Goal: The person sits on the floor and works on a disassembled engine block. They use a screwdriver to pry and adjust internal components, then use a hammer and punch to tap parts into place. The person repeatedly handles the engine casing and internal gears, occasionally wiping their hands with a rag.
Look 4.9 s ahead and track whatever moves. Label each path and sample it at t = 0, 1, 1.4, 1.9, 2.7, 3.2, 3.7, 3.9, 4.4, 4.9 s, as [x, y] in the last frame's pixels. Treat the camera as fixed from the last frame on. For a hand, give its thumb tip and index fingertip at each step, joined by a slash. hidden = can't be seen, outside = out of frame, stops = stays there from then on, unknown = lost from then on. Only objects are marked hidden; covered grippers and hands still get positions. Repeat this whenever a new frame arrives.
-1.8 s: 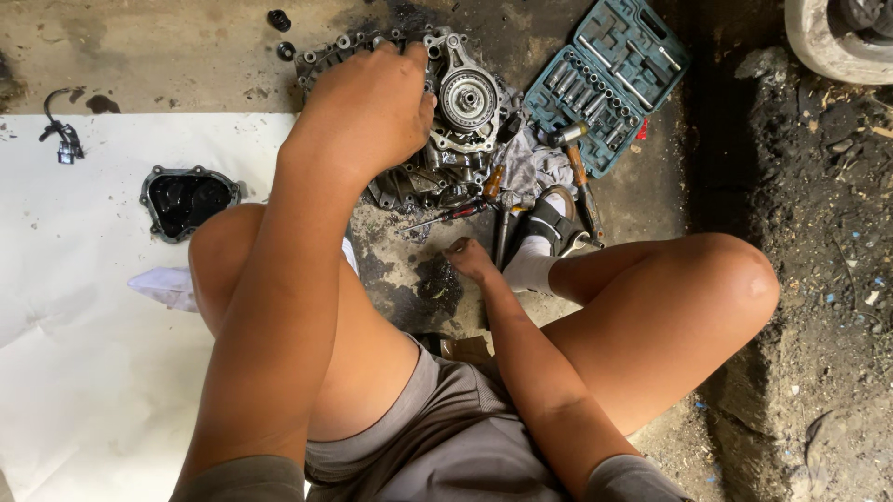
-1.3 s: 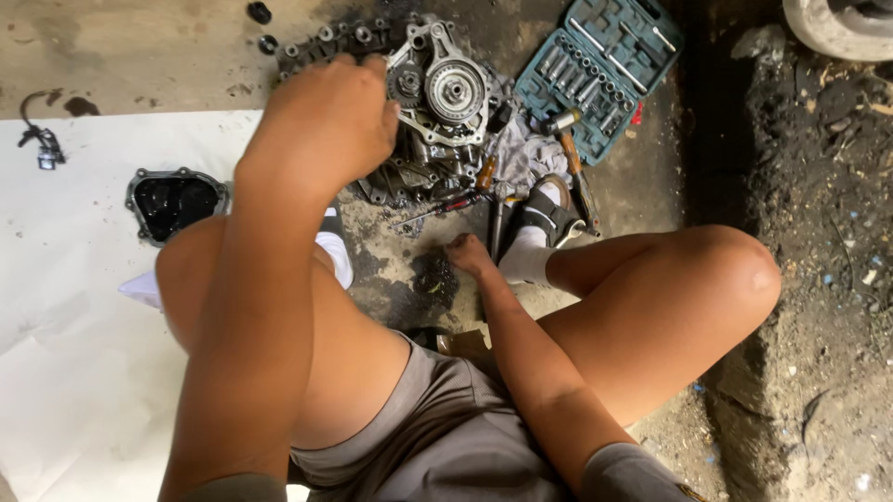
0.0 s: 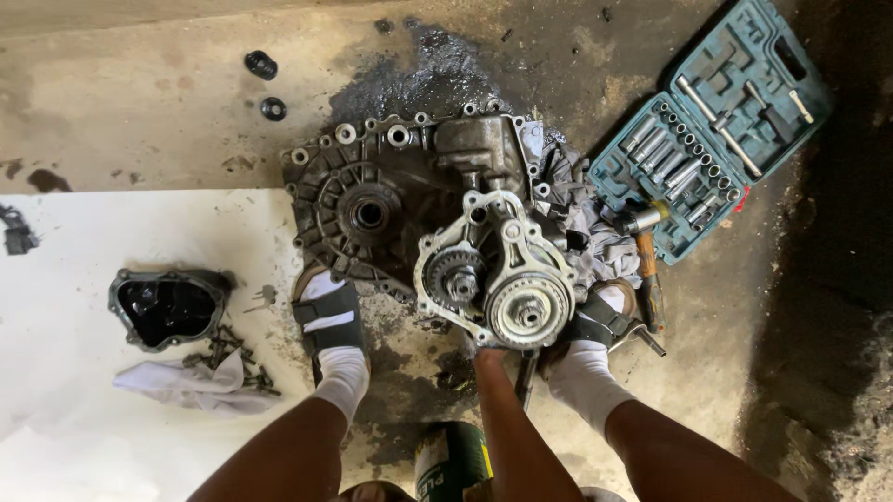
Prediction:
flathead screwdriver with red and black handle: hidden hidden [507, 334] [494, 399] [358, 464] [579, 451] [605, 402] [592, 400] [612, 375] [622, 371]
ball-peen hammer with metal shaft and black grip: [525, 379] [525, 379] [525, 379] [515, 370] [504, 359] [645, 463] outside outside [690, 488] [634, 456]
left hand: [368, 358]/[359, 363] [363, 366]/[351, 375] [431, 443]/[413, 384] [560, 433]/[496, 384] [461, 457]/[426, 446] [586, 468]/[601, 446] [662, 448]/[677, 423] [657, 448]/[664, 421] [659, 417]/[685, 396] [679, 413]/[694, 388]
right hand: [486, 304]/[498, 303] [483, 314]/[500, 312] [526, 307]/[536, 308] [606, 404]/[571, 390] [509, 309]/[538, 307] [701, 403]/[670, 415] outside outside [796, 471]/[707, 466] [714, 429]/[648, 445]

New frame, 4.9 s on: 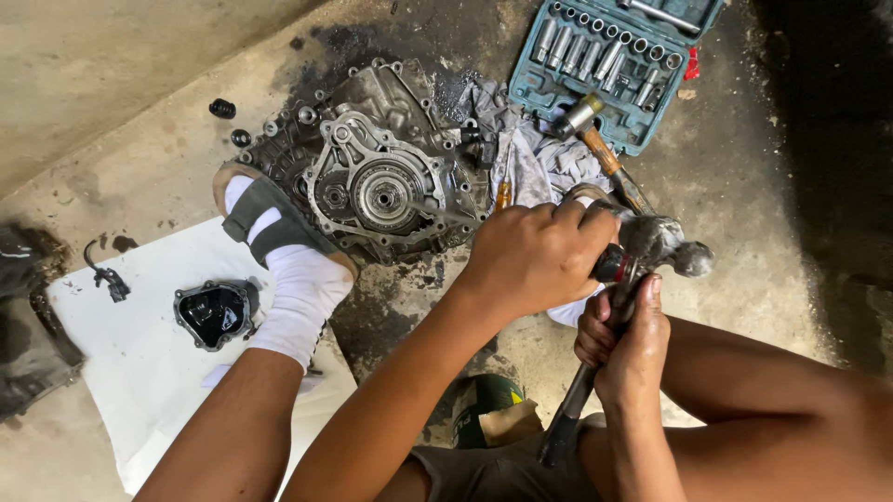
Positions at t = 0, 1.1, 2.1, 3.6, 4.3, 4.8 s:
flathead screwdriver with red and black handle: [519, 234] [521, 221] [515, 212] [522, 209] [521, 189] [534, 194]
ball-peen hammer with metal shaft and black grip: [608, 335] [631, 343] [616, 356] [682, 383] [627, 332] [624, 351]
left hand: [601, 263]/[592, 229] [583, 244]/[589, 214] [580, 243]/[590, 205] [598, 237]/[583, 211] [589, 188]/[585, 182] [586, 172]/[563, 173]
right hand: [662, 277]/[607, 315] [658, 347]/[613, 329] [638, 321]/[602, 338] [764, 367]/[680, 348] [676, 293]/[628, 313] [666, 287]/[635, 315]

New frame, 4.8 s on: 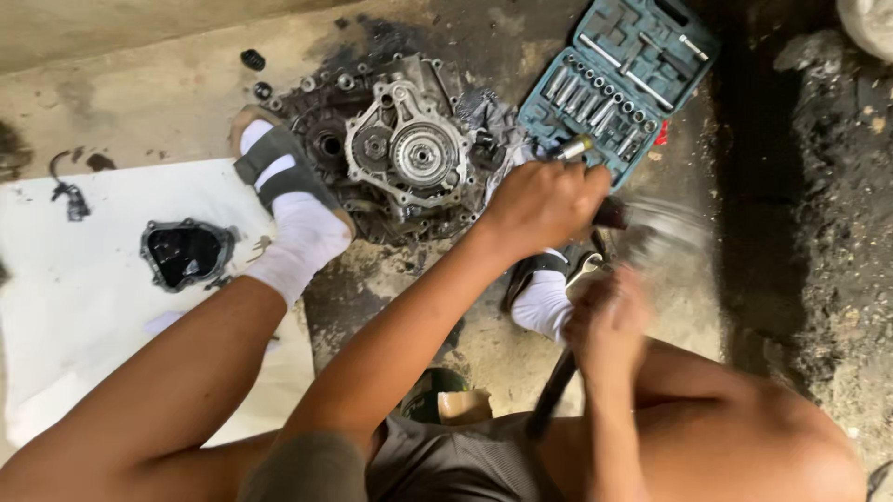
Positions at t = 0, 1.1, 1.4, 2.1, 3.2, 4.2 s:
flathead screwdriver with red and black handle: [537, 192] [531, 202] [528, 200] [528, 201] [528, 186] [544, 155]
ball-peen hammer with metal shaft and black grip: [593, 323] [628, 344] [624, 343] [606, 349] [629, 356] [770, 389]
left hand: [582, 182]/[564, 179] [590, 229]/[583, 203] [592, 237]/[585, 209] [592, 226]/[582, 210] [583, 220]/[577, 193] [610, 153]/[594, 141]
right hand: [633, 276]/[601, 304] [693, 300]/[631, 321] [682, 299]/[624, 320] [661, 302]/[608, 324] [700, 334]/[632, 338] outside

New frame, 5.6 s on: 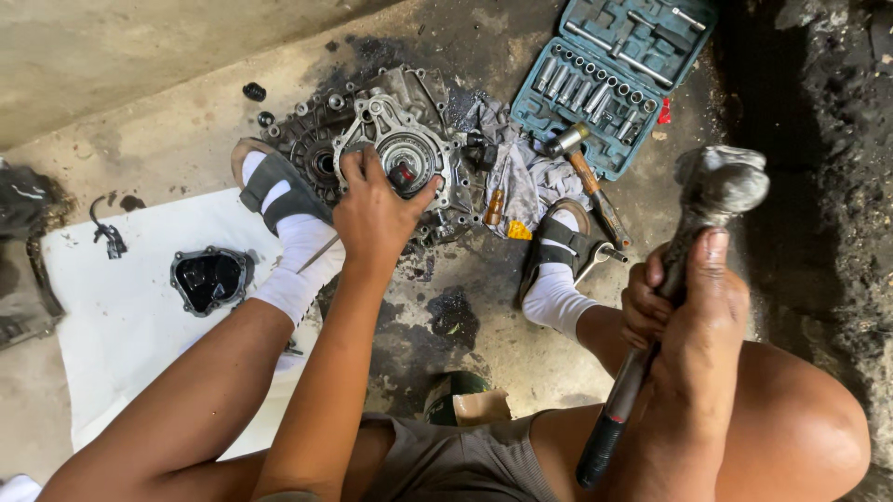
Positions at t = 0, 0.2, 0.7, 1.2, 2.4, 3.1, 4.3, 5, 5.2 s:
flathead screwdriver with red and black handle: [352, 223] [351, 228] [351, 195] [313, 152] [331, 206] [330, 158] [508, 206] [487, 246] [485, 255]
ball-peen hammer with metal shaft and black grip: [663, 307] [657, 313] [648, 326] [625, 325] [606, 330] [601, 333] [636, 351] [614, 352] [606, 355]
left hand: [437, 183]/[368, 149] [429, 185]/[390, 151] [389, 211]/[390, 150] [362, 208]/[395, 147] [426, 180]/[376, 159] [419, 190]/[388, 157] [570, 230]/[560, 218] [520, 277]/[522, 264] [503, 288]/[505, 277]
right hand: [725, 231]/[659, 279] [707, 236]/[647, 281] [693, 240]/[642, 287] [653, 243]/[612, 287] [618, 248]/[590, 291] [610, 247]/[583, 293] [691, 299]/[635, 327] [665, 284]/[620, 317] [653, 284]/[610, 317]

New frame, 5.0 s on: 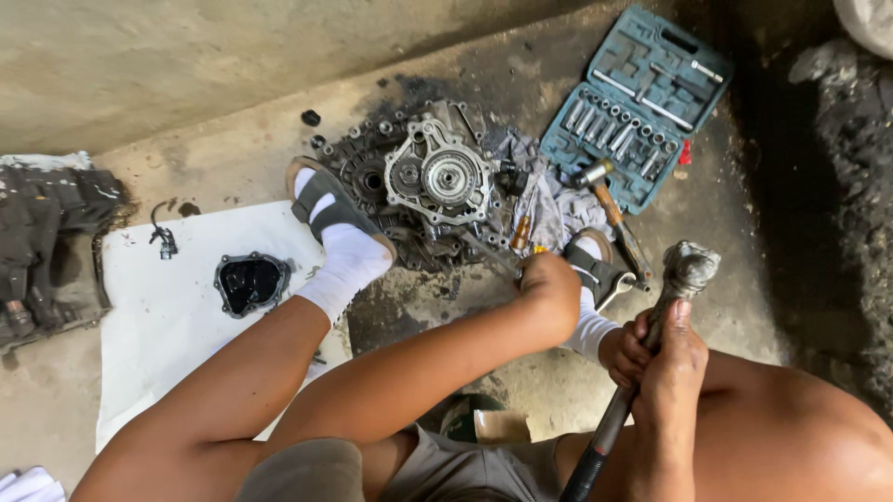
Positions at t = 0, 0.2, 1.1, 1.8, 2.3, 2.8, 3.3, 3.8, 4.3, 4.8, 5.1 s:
flathead screwdriver with red and black handle: [513, 268] [512, 276] [329, 325] [402, 321] [366, 306] [381, 249] [540, 237] [542, 229] stops
ball-peen hammer with metal shaft and black grip: [639, 365] [631, 363] [558, 378] [525, 386] [558, 375] [598, 368] [665, 386] [660, 388] [656, 387] [611, 376] [666, 394]
left hand: [544, 299]/[546, 287] [527, 309]/[530, 299] [135, 303]/[235, 317] [249, 293]/[310, 308] [215, 273]/[278, 295] [453, 252]/[438, 257] [602, 281]/[588, 248] [613, 275]/[595, 244] [598, 267]/[589, 238] [597, 258]/[580, 239] [600, 261]/[573, 241]
right hand: [689, 301]/[645, 333] [678, 300]/[636, 332] [574, 365]/[569, 357] [529, 385]/[526, 389] [570, 370]/[568, 381] [625, 338]/[620, 347] [762, 346]/[679, 347] [736, 340]/[667, 345] [730, 338]/[661, 347] [658, 328]/[607, 344] [676, 372]/[637, 367]

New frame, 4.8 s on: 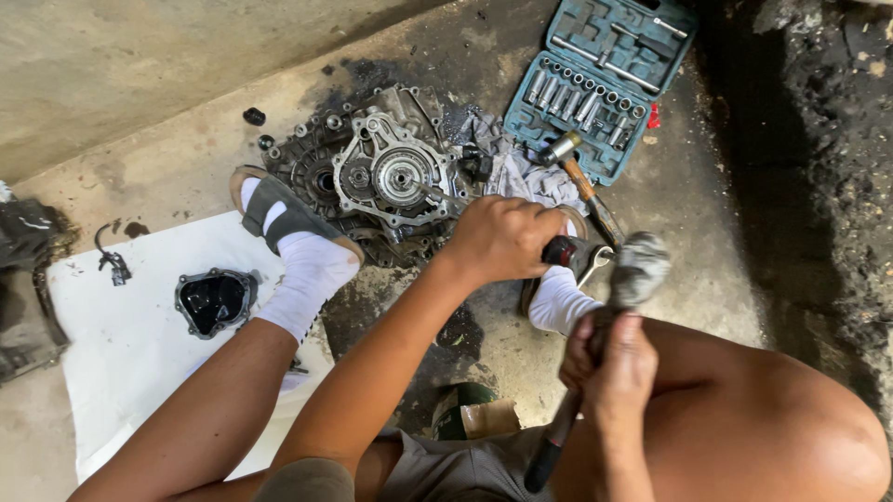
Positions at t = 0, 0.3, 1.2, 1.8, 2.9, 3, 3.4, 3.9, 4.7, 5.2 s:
flathead screwdriver with red and black handle: [495, 222] [501, 221] [468, 313] [313, 345] outside outside outside [287, 406] [297, 406] [276, 407]
ball-peen hammer with metal shaft and black grip: [593, 356] [648, 370] [549, 332] [462, 307] [442, 333] stops
left hand: [567, 244]/[548, 226] [570, 249]/[541, 230] [534, 317]/[519, 308] [219, 325]/[244, 355] outside outside outside [331, 405]/[317, 411] [304, 405]/[295, 409] [284, 406]/[269, 405]
right hand: [633, 314]/[585, 333] [654, 357]/[617, 353] [587, 253]/[573, 283] [465, 247]/[451, 268] [300, 472]/[325, 479] [319, 449]/[352, 465] [549, 257]/[536, 287] [642, 259]/[621, 278] [609, 165]/[594, 179] [569, 167]/[556, 174]

